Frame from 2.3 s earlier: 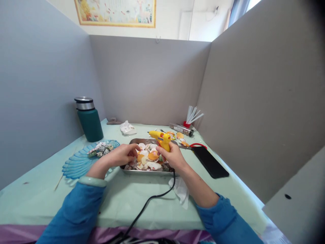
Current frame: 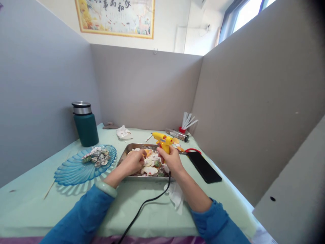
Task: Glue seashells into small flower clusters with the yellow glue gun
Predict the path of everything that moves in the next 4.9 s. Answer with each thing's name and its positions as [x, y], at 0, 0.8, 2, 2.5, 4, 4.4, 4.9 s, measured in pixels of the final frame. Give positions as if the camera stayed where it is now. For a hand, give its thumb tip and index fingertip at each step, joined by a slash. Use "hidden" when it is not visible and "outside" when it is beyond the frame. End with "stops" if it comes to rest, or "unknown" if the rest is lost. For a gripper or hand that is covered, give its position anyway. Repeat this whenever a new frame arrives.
yellow glue gun: [164, 140] [164, 141] [159, 149] [159, 149] [157, 152] stops
small pale seashell: hidden [145, 153] [134, 144] stops
left hand: [142, 161]/[146, 157] [152, 156]/[149, 151] [135, 147]/[135, 142] [136, 147]/[136, 142] stops
right hand: [158, 148]/[159, 147] [157, 150]/[158, 147] [155, 157]/[156, 157] [154, 157]/[156, 157] stops

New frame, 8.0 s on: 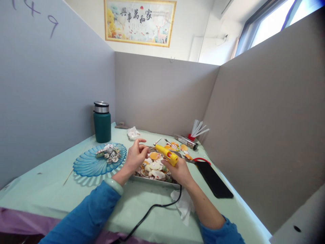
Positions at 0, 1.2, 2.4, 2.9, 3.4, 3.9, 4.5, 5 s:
left hand: [149, 148]/[146, 143] [148, 150]/[148, 147] [148, 152]/[151, 149] [149, 151]/[150, 148] [150, 151]/[146, 138] [147, 153]/[145, 136] [149, 154]/[148, 137] [149, 153]/[148, 138]

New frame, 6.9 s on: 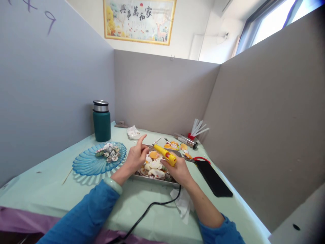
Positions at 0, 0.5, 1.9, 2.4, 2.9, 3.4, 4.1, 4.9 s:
yellow glue gun: [167, 154] [167, 153] [167, 155] [168, 155] [168, 155] [168, 154] [163, 171] [163, 171]
white scallop seashell: hidden hidden hidden hidden hidden hidden [167, 160] [161, 153]
left hand: [147, 149]/[146, 135] [146, 149]/[145, 134] [149, 148]/[147, 140] [148, 152]/[150, 145] [148, 153]/[151, 145] [147, 150]/[148, 143] [148, 146]/[144, 142] [153, 150]/[152, 141]
right hand: [162, 160]/[164, 159] [163, 160]/[164, 158] [162, 162]/[164, 161] [162, 162]/[164, 161] [162, 162]/[163, 161] [163, 161]/[164, 159] [168, 168]/[167, 164] [166, 151]/[166, 154]

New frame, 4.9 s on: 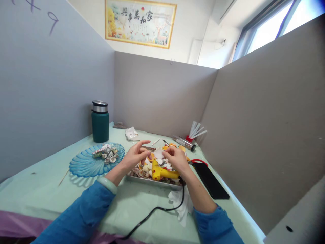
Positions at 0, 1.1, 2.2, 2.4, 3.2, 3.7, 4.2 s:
white scallop seashell: [159, 155] [155, 158] [153, 160] [153, 160] [153, 157] stops
right hand: [165, 153]/[165, 156] [160, 157]/[161, 161] [159, 160]/[160, 162] [159, 160]/[160, 163] [157, 156]/[158, 159] [158, 154]/[159, 157] [158, 155]/[161, 158]

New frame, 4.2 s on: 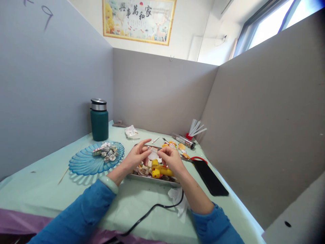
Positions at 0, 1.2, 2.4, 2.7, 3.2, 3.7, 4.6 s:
left hand: [153, 151]/[152, 141] [153, 150]/[153, 143] [150, 146]/[154, 146] [151, 147]/[154, 147] [152, 150]/[153, 148] [153, 150]/[154, 151] [153, 151]/[152, 153]

